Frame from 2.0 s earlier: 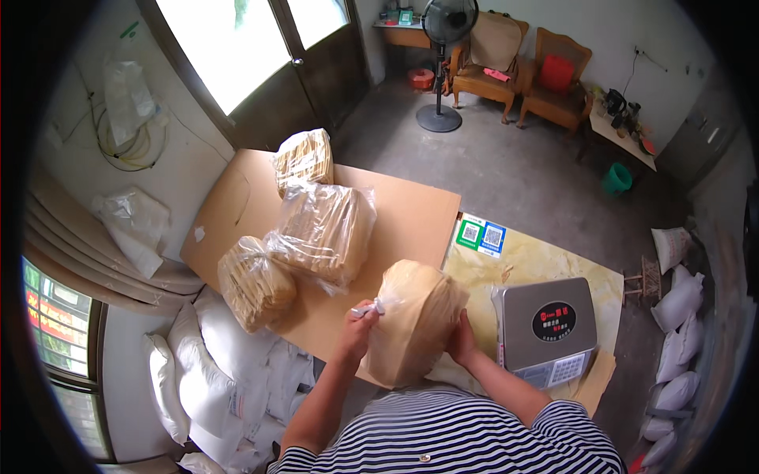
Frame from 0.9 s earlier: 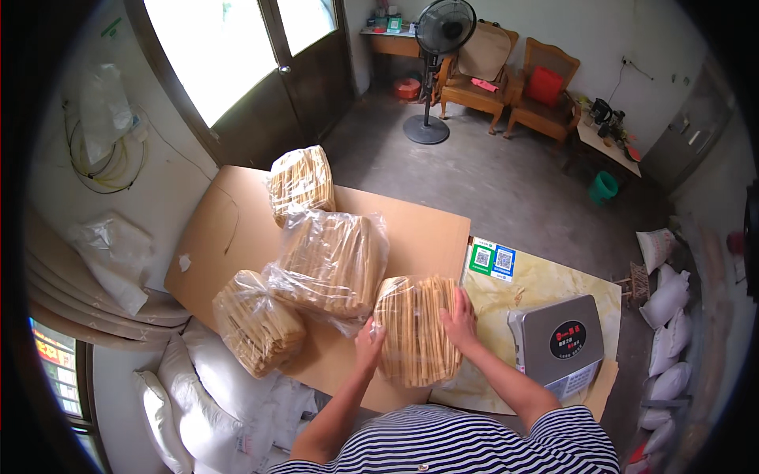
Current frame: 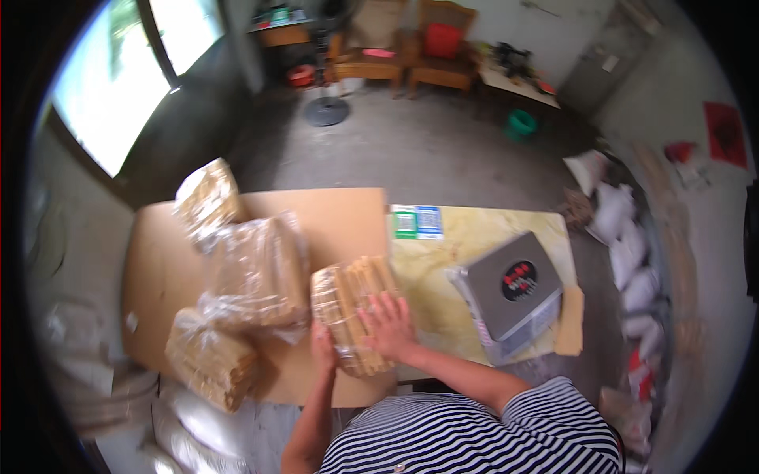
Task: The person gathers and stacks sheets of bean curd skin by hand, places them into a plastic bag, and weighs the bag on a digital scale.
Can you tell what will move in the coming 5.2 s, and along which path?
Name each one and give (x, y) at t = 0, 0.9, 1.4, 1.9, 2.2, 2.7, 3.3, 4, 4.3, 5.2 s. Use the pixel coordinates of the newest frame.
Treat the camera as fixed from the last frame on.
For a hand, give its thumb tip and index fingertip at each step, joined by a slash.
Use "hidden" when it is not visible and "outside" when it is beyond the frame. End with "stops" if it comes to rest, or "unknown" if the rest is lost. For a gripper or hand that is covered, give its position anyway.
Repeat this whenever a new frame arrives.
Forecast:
folded bean curd sheet: (570, 320) (556, 318) (554, 312) (543, 318) (504, 469) outside outside outside outside outside
left hand: (323, 327)/(323, 316) (400, 412)/(390, 411) (429, 437)/(416, 438) (477, 465)/(468, 464) outside/(487, 471) outside outside (559, 456)/(556, 461) (584, 464)/(574, 466) outside
right hand: (361, 336)/(360, 307) (557, 322)/(574, 312) (558, 333)/(560, 321) (561, 329)/(555, 316) (516, 443)/(499, 439) outside outside outside (562, 457)/(556, 458) (561, 468)/(558, 466)

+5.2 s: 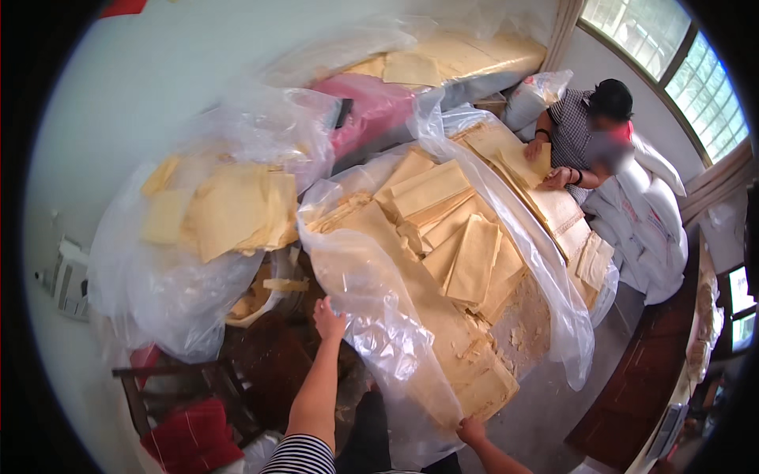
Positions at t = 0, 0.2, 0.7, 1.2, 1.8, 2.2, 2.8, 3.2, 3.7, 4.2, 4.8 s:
clear plastic bag: (382, 332) (376, 331) (396, 287) (455, 275) (392, 249) (411, 248) (429, 274) (445, 266) (414, 293) (386, 323) (386, 323)
left hand: (343, 314)/(327, 297) (348, 311)/(332, 293) (378, 306)/(388, 286) (380, 295)/(406, 296) (394, 221)/(411, 215) (402, 282)/(403, 281) (422, 291)/(425, 292) (434, 285)/(437, 285) (402, 275)/(403, 271) (391, 299)/(396, 267) (402, 266)/(403, 247)
right hand: (459, 428)/(461, 425) (474, 424)/(476, 422) (472, 358)/(475, 347) (406, 393)/(385, 320) (393, 275)/(391, 285) (391, 282)/(398, 281) (414, 302)/(418, 306) (444, 290)/(442, 298) (440, 302)/(442, 311) (428, 299)/(427, 305) (452, 319)/(460, 313)

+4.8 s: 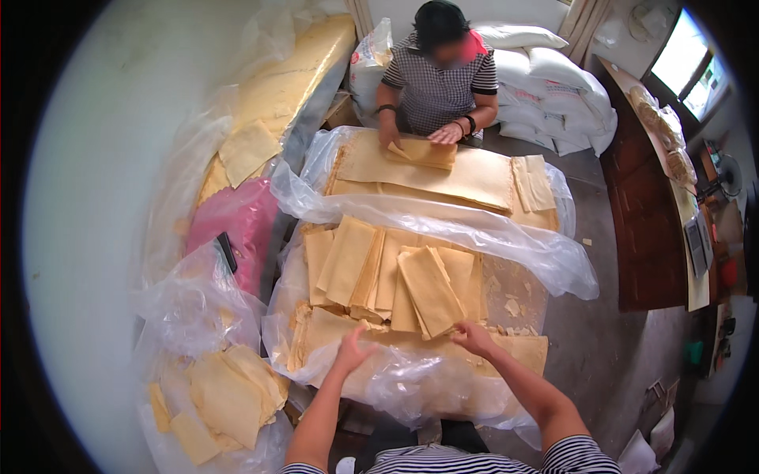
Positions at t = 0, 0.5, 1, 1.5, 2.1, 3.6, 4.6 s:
folded bean curd sheet: (432, 292) (430, 292) (394, 283) hidden hidden hidden hidden
thick stack of folded bean curd sheets: (351, 261) (356, 263) (360, 285) (360, 295) (414, 286) (439, 291) (435, 286)
left hand: (378, 347)/(365, 328) (350, 268)/(324, 247) (355, 289)/(356, 281) (353, 312)/(353, 299) (402, 298)/(400, 287) (420, 303)/(405, 284) (414, 298)/(411, 286)
right hand: (449, 346)/(452, 333) (440, 316)/(462, 298) (408, 305)/(407, 300) (400, 318)/(407, 312) (457, 299)/(475, 297) (472, 289)/(482, 288) (456, 290)/(455, 282)

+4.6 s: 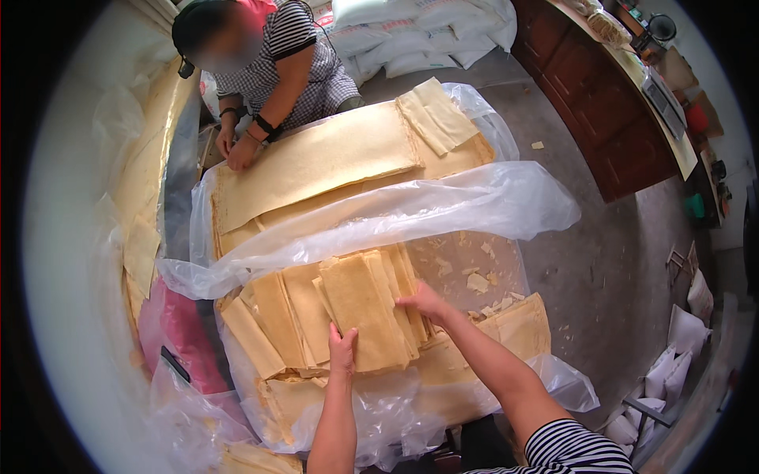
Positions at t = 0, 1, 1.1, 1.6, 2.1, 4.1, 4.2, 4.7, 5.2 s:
thick stack of folded bean curd sheets: (365, 310) (433, 303) (434, 303) (430, 307) (472, 289) (477, 288) (482, 289) (472, 291) (497, 287)
left hand: (354, 329)/(346, 314) (415, 293)/(385, 283) (418, 291)/(395, 284) (390, 311)/(410, 309) (448, 298)/(433, 298) (465, 302)/(449, 285) (465, 298)/(449, 281) (430, 279)/(431, 286) (477, 286)/(463, 281)
right hand: (396, 300)/(393, 286) (458, 313)/(473, 299) (461, 305)/(476, 295) (444, 314)/(453, 288) (487, 297)/(484, 282) (493, 292)/(506, 273) (486, 295)/(507, 270) (493, 291)/(499, 275) (505, 278)/(493, 274)

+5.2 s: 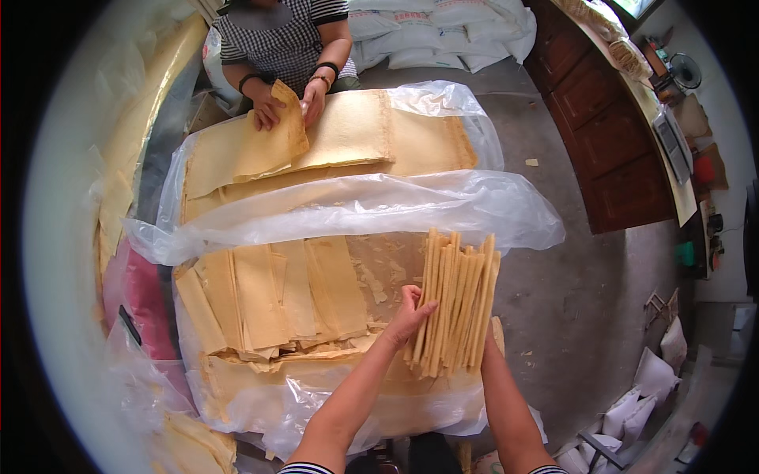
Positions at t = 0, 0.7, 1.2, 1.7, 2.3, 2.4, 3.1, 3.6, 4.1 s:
thick stack of folded bean curd sheets: (454, 305) (386, 290) (382, 290) (383, 287) (413, 296) (410, 309) (376, 360) (469, 354) (355, 433)
clear plastic bag: (330, 409) (330, 409) (330, 409) (330, 409) (330, 409) (330, 409) (330, 409) (330, 409) (293, 443)
left hand: (431, 300)/(419, 292) (367, 293)/(334, 268) (373, 305)/(342, 272) (379, 350)/(364, 306) (386, 351)/(367, 297) (381, 351)/(366, 295) (371, 390)/(329, 332) (329, 430)/(296, 382) (303, 455)/(291, 451)
right hand: (465, 297)/(454, 290) (414, 290)/(417, 277) (398, 295)/(410, 275) (393, 337)/(402, 298) (450, 294)/(430, 278) (456, 304)/(427, 290) (395, 372)/(394, 331) (318, 33)/(306, 59) (380, 413)/(355, 419)

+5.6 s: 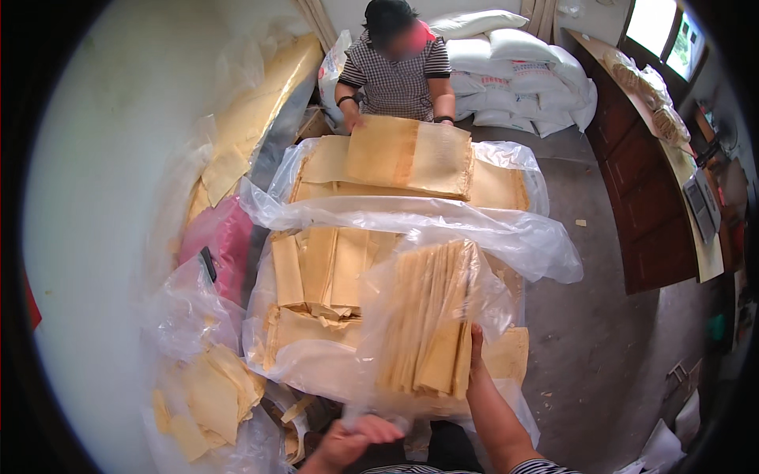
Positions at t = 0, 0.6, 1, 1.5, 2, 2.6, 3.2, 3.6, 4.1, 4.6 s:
thick stack of folded bean curd sheets: (429, 320) (421, 322) (388, 379) (396, 372) (386, 378) stops
clear plastic bag: (425, 326) (413, 337) (384, 383) (398, 379) (385, 376) stops
thin stack of folded bean curd sheets: (318, 265) (318, 265) (318, 265) (318, 265) (318, 265) (328, 274) (314, 258) (342, 275) (368, 278) (353, 276)
left hand: (366, 441)/(377, 442) (381, 451)/(398, 444) outside/(414, 469) (377, 398)/(379, 385) (321, 290)/(314, 280) (325, 282)/(313, 276) (311, 271)/(316, 263) (345, 285)/(336, 279) (300, 282)/(282, 277) (291, 288)/(289, 284)
right hand: (477, 326)/(447, 321) (439, 326)/(429, 318) (394, 377)/(411, 351) (399, 389)/(406, 386) (376, 281)/(385, 279) (366, 279)/(383, 277) (368, 286)/(376, 280) (360, 292)/(364, 285) (377, 290)/(382, 282) (364, 290)/(366, 286)

